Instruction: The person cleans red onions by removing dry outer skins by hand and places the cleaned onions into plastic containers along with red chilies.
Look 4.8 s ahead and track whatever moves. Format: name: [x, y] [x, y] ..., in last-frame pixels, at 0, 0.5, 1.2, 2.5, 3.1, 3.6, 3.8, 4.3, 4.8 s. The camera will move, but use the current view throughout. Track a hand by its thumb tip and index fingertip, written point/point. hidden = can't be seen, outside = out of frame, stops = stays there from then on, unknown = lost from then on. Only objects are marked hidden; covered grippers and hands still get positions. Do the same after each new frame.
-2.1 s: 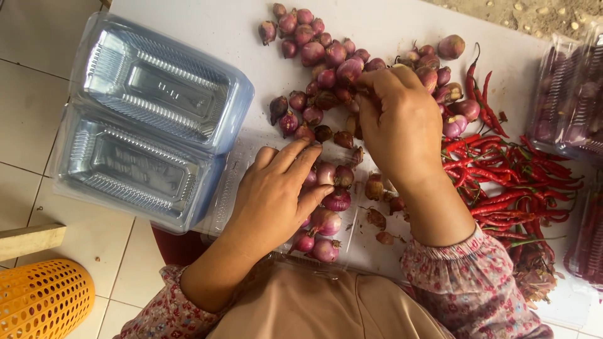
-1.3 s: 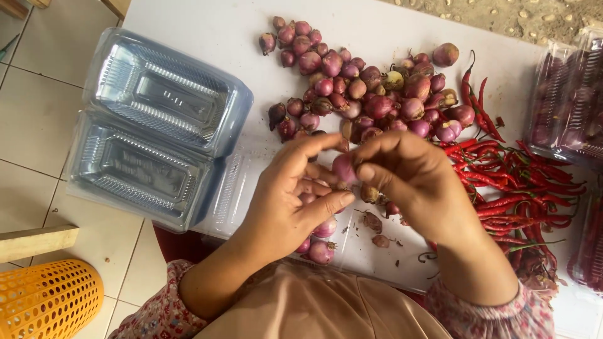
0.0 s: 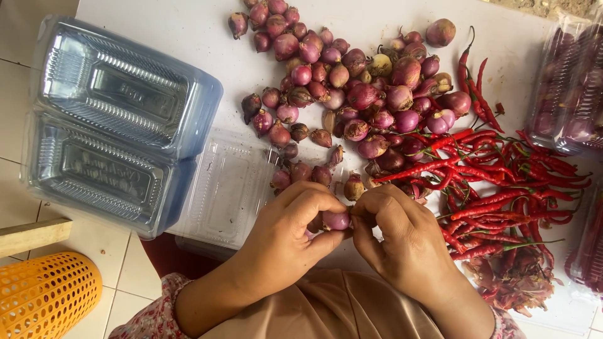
small purple-red onion: [335, 219] [333, 220] [336, 222] [339, 229] [338, 234] [341, 236] [339, 232] [340, 229] [334, 229]
left hand: [340, 224]/[339, 211] [333, 216]/[331, 212] [344, 235]/[330, 222] [343, 239]/[350, 217] [341, 240]/[346, 221] [342, 257]/[345, 232] [344, 249]/[338, 217] [344, 249]/[338, 230] [340, 250]/[328, 224]
right hand: [354, 216]/[364, 212] [353, 223]/[348, 217] [363, 217]/[359, 224] [365, 245]/[358, 233] [377, 242]/[365, 225] [367, 243]/[368, 236] [366, 238]/[372, 238] [353, 244]/[353, 228] [377, 217]/[375, 212]

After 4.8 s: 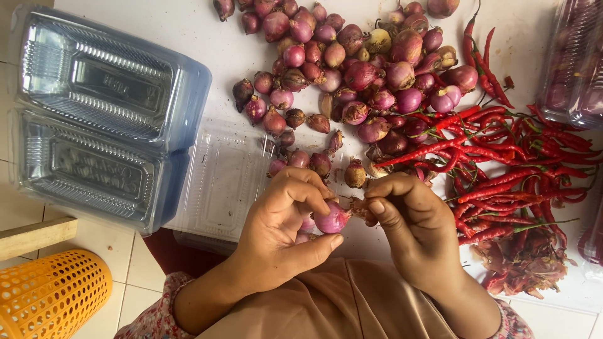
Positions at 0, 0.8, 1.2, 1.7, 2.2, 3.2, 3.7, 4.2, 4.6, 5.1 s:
small purple-red onion: [331, 218] [331, 214] [333, 214] [343, 224] [333, 218] [345, 223] [346, 228] [343, 222] [339, 215] [341, 223]
left hand: [338, 239]/[324, 213] [345, 234]/[328, 212] [347, 242]/[333, 205] [355, 243]/[350, 217] [337, 235]/[339, 207] [349, 243]/[343, 212] [336, 219]/[345, 211] [346, 240]/[341, 210] [344, 235]/[339, 200] [337, 214]/[346, 204]
right hand: [377, 203]/[374, 198] [366, 211]/[367, 210] [375, 223]/[363, 212] [370, 235]/[361, 221] [396, 218]/[372, 210] [367, 231]/[369, 230] [362, 233]/[357, 214] [375, 224]/[380, 211] [360, 221]/[362, 216] [352, 228]/[356, 211]

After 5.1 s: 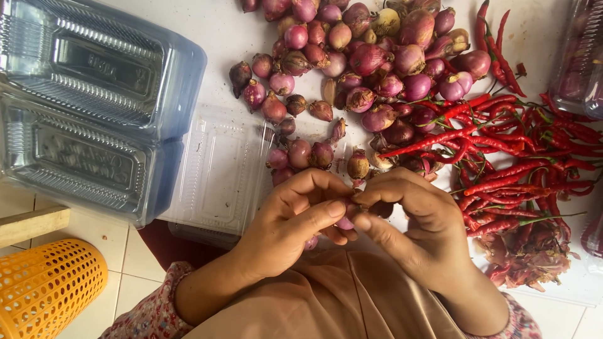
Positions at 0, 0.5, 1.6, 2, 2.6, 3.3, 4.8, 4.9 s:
small purple-red onion: [345, 218] [343, 207] [347, 217] [343, 216] [340, 216] [344, 221] [341, 225] [312, 201]
left hand: [341, 208]/[350, 197] [325, 191]/[346, 190] [353, 232]/[349, 203] [358, 237]/[344, 205] [353, 241]/[349, 204] [351, 238]/[349, 207] [338, 225]/[347, 213] [301, 201]/[313, 186]
right hand: [358, 223]/[361, 205] [379, 204]/[377, 201] [374, 213]/[376, 220] [370, 218]/[370, 212] [374, 214]/[369, 219] [368, 225]/[372, 226] [382, 209]/[385, 203] [393, 202]/[384, 191]

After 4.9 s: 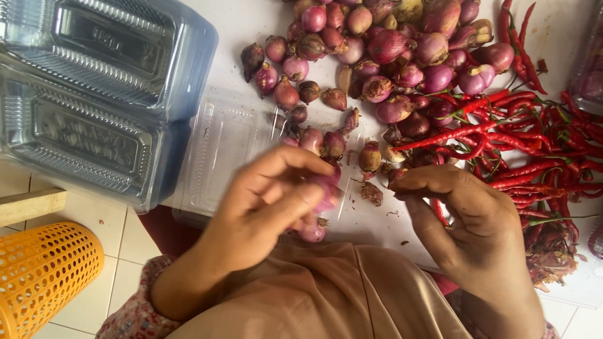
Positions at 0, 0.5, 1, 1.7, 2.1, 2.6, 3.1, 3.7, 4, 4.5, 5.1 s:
small purple-red onion: [322, 193] [271, 181] [331, 183] [396, 149] [368, 96] [326, 72] stops
clear plastic clamshell container with onions: [268, 165] [268, 165] [268, 165] [268, 165] [268, 165] [271, 173] [288, 195] [311, 199] [313, 207] [371, 207] [420, 182]
left hand: [316, 193]/[328, 177] [266, 196]/[262, 165] [311, 207]/[307, 166] [327, 206]/[325, 186] [293, 184]/[286, 150] [264, 187]/[271, 152] [253, 183]/[259, 156] [230, 199]/[240, 138] [231, 217]/[234, 148] [344, 251]/[335, 117] [438, 220]/[432, 127]
right hand: [408, 197]/[399, 186] [364, 203]/[366, 190] [311, 222]/[322, 155] [389, 158]/[393, 140] [361, 107]/[368, 79] [339, 211]/[353, 191] [367, 213]/[369, 206] [361, 235]/[387, 199] [369, 242]/[376, 189] [438, 235]/[445, 183] [494, 237]/[510, 178]

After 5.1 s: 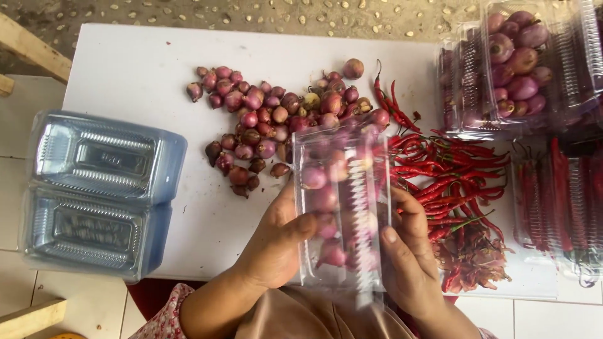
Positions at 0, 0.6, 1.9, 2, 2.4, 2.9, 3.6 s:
clear plastic clamshell container with onions: [341, 209] [343, 142] [308, 72] [300, 62] [315, 27] [335, 47] [346, 73]
left hand: [314, 221]/[326, 169] [342, 141]/[342, 117] [304, 59]/[314, 61] [297, 53]/[305, 54] [314, 15]/[317, 14] [334, 33]/[339, 38] [347, 57]/[355, 67]
right hand: [386, 234]/[389, 191] [424, 144]/[415, 124] [346, 86]/[353, 71] [340, 84]/[340, 66] [337, 93]/[342, 74] [336, 97]/[342, 83] [356, 123]/[357, 118]

